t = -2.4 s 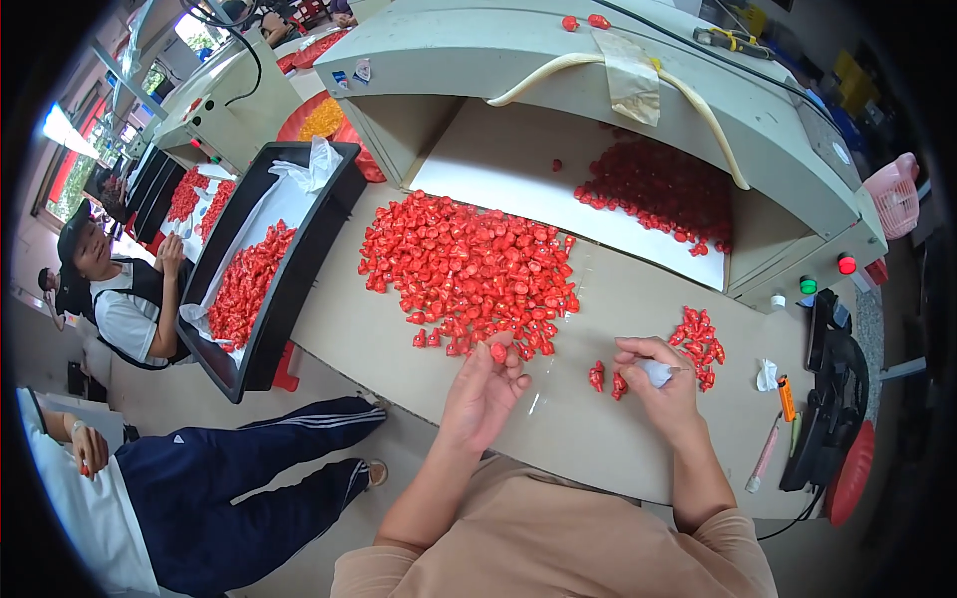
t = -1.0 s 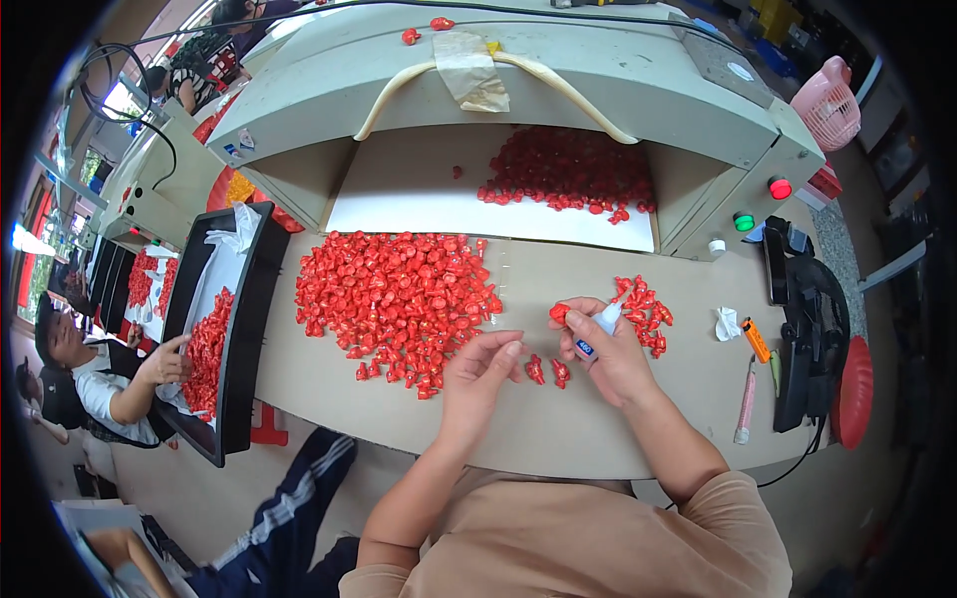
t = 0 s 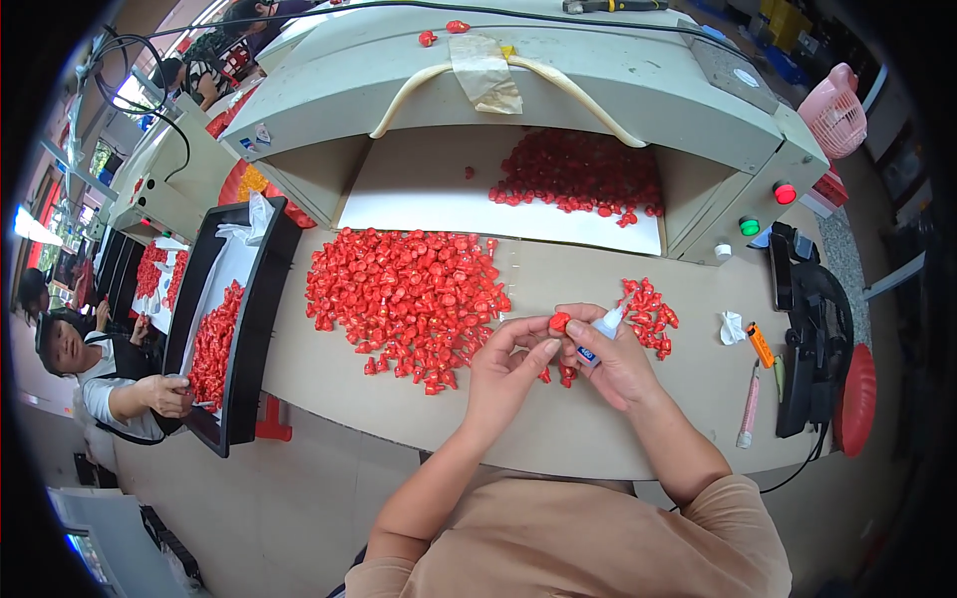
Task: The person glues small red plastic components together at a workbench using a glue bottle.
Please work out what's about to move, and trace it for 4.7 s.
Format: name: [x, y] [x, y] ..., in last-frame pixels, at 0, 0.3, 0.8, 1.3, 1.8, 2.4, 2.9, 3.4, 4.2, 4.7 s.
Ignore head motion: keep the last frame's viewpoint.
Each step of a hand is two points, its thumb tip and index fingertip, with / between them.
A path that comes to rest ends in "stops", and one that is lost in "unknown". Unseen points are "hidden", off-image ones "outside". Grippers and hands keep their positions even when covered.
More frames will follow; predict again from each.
small white glue bottle: [603, 330] [614, 335] [622, 314] [615, 312] [606, 315] [625, 320] [573, 362] [581, 359] [604, 299] [592, 338]
rounded red plastic piece: [559, 321] [568, 326] [581, 301] [572, 302] [561, 309] [556, 316] stops
red plastic figure half: hidden hidden hidden hidden hidden [489, 296] [485, 368] [490, 382] stops
left hand: [548, 344]/[546, 320] [563, 341]/[559, 324] [504, 219]/[503, 207] [511, 216]/[509, 205] [488, 271]/[490, 267] [485, 298]/[486, 287] [469, 368]/[489, 355] [473, 380]/[489, 369] [477, 380]/[489, 366] [480, 379]/[498, 368]
right hand: [573, 322]/[561, 312] [577, 332]/[567, 320] [591, 303]/[585, 294] [584, 304]/[577, 296] [572, 309]/[567, 302] [591, 312]/[596, 304] [558, 381]/[565, 351] [576, 372]/[580, 348] [602, 295]/[599, 298] [593, 329]/[587, 331]

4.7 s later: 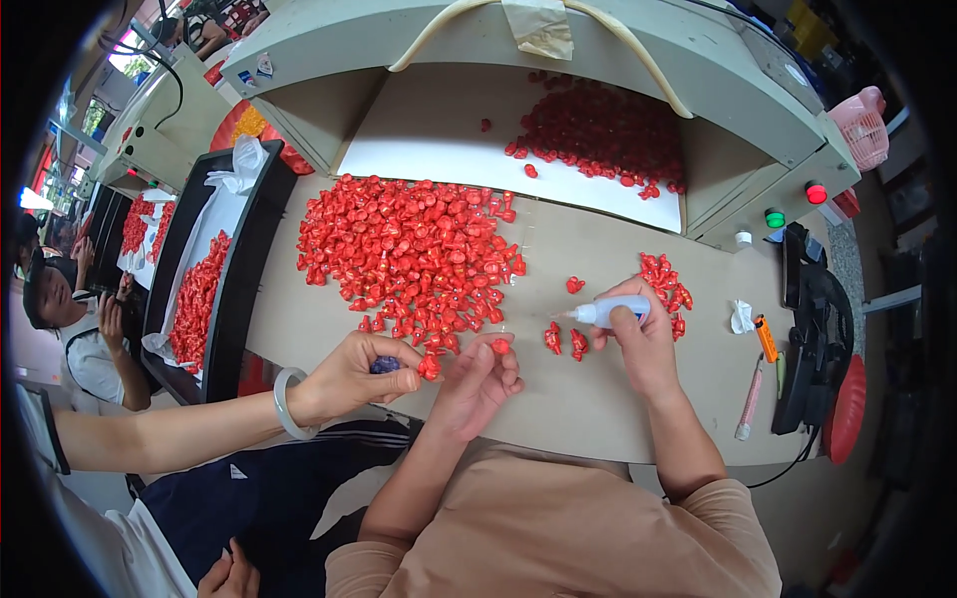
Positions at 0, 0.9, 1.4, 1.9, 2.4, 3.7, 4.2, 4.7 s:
small white glue bottle: [613, 311] [582, 352] [578, 353] [579, 351] [582, 349] [582, 351] [490, 312] [333, 357]
red plastic figure half: [499, 345] [508, 350] [508, 351] [509, 352] [510, 352] [507, 343] [452, 382] [372, 442]
left hand: [486, 346]/[506, 334] [490, 341]/[511, 343] [491, 341]/[512, 343] [491, 341]/[512, 343] [490, 342]/[513, 342] [487, 346]/[496, 329] [436, 389]/[454, 372] [363, 448]/[372, 436]
right hand: [617, 301]/[607, 302] [554, 373]/[580, 339] [550, 374]/[576, 339] [551, 371]/[576, 339] [552, 368]/[579, 337] [553, 368]/[578, 337] [468, 339]/[471, 314] [340, 354]/[338, 347]

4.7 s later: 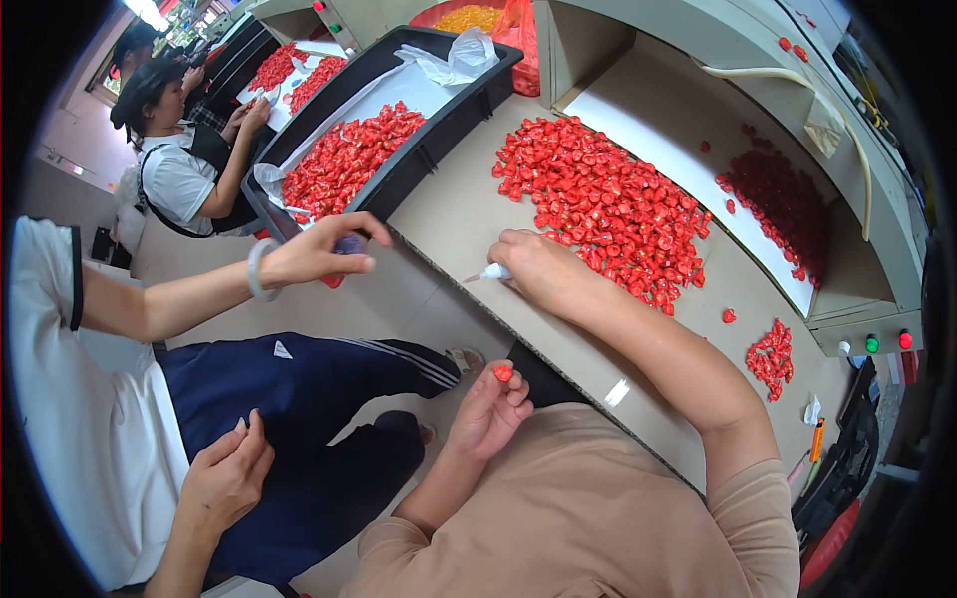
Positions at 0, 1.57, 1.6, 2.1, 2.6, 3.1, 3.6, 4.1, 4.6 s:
small white glue bottle: [496, 272] [741, 356] [741, 356] [735, 352] [748, 375] [740, 377] [740, 370] [733, 377] [726, 366]
red plastic figure half: [502, 372] [680, 338] [680, 338] [681, 333] [679, 355] [679, 358] [685, 348] [681, 351] [678, 343]
red plastic figure half: hidden [724, 321] [723, 321] [716, 320] [727, 341] [722, 342] [726, 334] [726, 338] [718, 334]
left hand: [489, 375]/[505, 367] [667, 345]/[674, 331] [666, 345]/[674, 331] [670, 341]/[676, 329] [664, 342]/[675, 354] [668, 347]/[680, 355] [670, 348]/[679, 340] [666, 354]/[674, 339] [664, 347]/[669, 331]
right hand: [506, 273]/[507, 266] [704, 342]/[708, 333] [704, 343]/[707, 333] [702, 340]/[702, 328] [708, 366]/[714, 352] [702, 365]/[708, 352] [705, 357]/[713, 341] [701, 362]/[708, 346] [692, 357]/[700, 340]

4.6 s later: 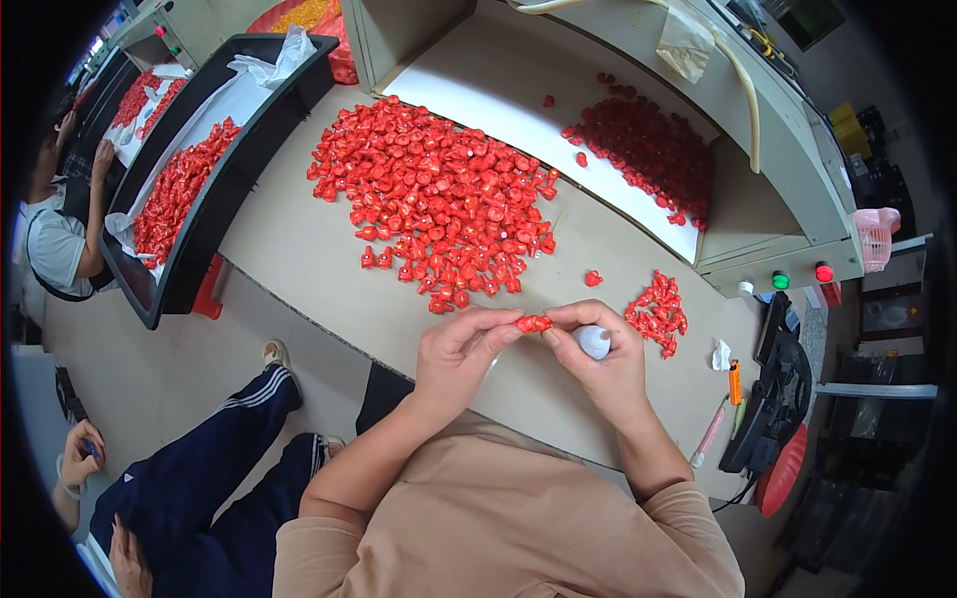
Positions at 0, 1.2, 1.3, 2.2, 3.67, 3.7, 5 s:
small white glue bottle: [592, 341] [572, 334] [570, 334] [577, 322] [568, 344] stops
red plastic figure half: [526, 324] [515, 328] [514, 328] [510, 324] [513, 344] stops
red plastic figure half: [541, 323] [524, 326] [524, 327] [527, 322] [521, 344] stops
left hand: [510, 331]/[514, 312] [509, 336]/[511, 320] [508, 336]/[510, 321] [510, 335]/[509, 308] [501, 350]/[508, 336] stops

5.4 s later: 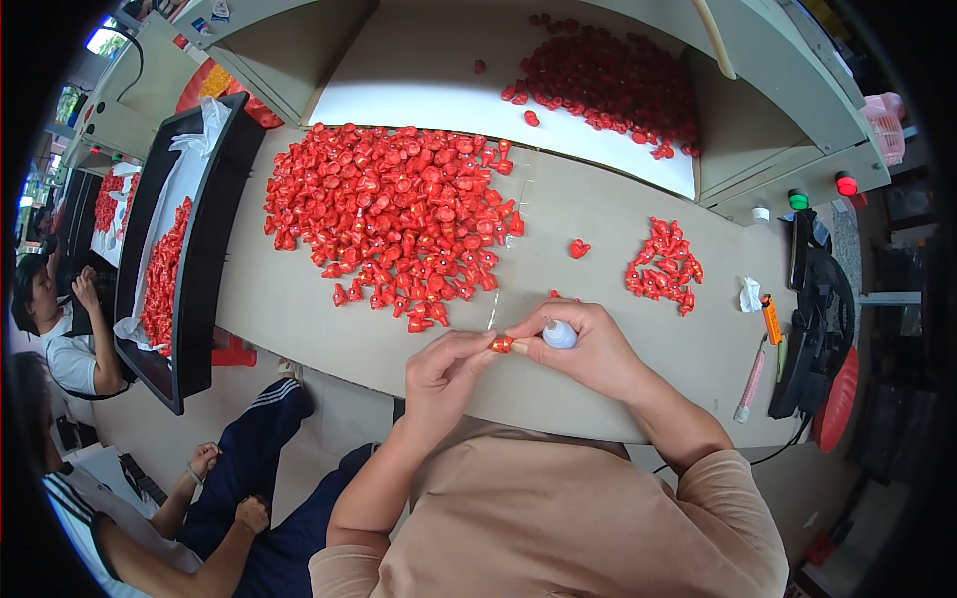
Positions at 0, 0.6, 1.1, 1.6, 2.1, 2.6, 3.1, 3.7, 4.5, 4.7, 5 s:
small white glue bottle: [559, 333] [559, 333] [559, 334] [558, 333] [563, 313] [564, 316] [563, 317] [565, 325] [562, 327] [562, 320] [559, 314]

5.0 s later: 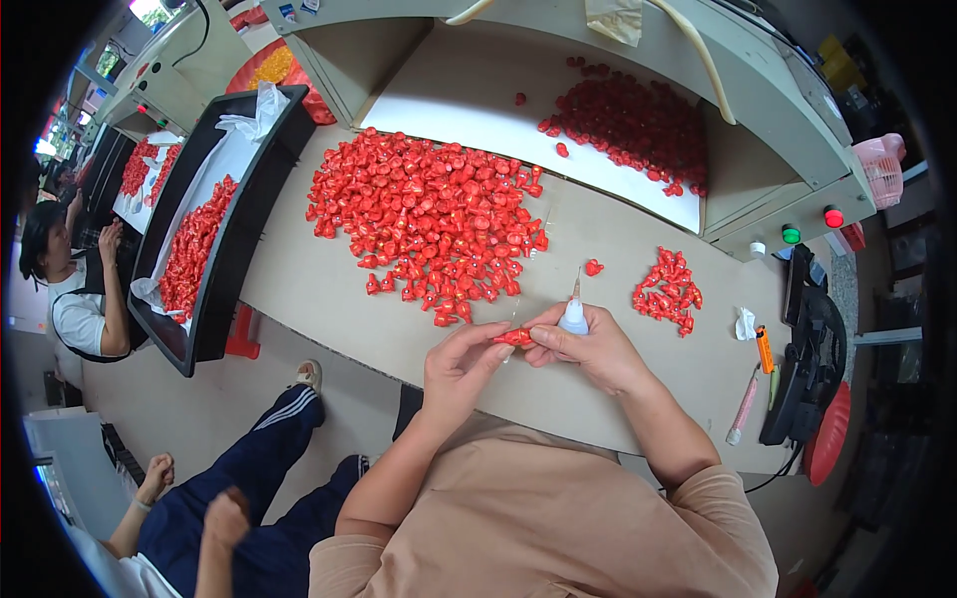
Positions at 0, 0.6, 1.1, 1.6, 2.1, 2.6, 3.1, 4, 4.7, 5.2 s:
small white glue bottle: [573, 320] [561, 335] [563, 342] [553, 354] [515, 360] [473, 365] [360, 316] [445, 333] [435, 336] [434, 339]
red plastic figure half: [507, 338] [498, 331] [383, 312] [186, 350] [166, 372] [164, 375] [255, 338] [374, 326] [381, 340] [382, 345]
red plastic figure half: [523, 338] [515, 342] [399, 313] [195, 350] [175, 372] [172, 380] [268, 350] [384, 349] [388, 360] [388, 364]
left hand: [503, 350]/[503, 326] [511, 354]/[493, 302] [397, 324]/[360, 281] [198, 356]/[178, 343] [177, 372]/[156, 369] [178, 380]/[158, 371] [276, 369]/[250, 325] [395, 371]/[367, 311] [411, 376]/[369, 328] [412, 381]/[371, 336]
right hand: [539, 330]/[526, 328] [532, 335]/[518, 336] [532, 351]/[516, 336] [522, 364]/[511, 347] unknown

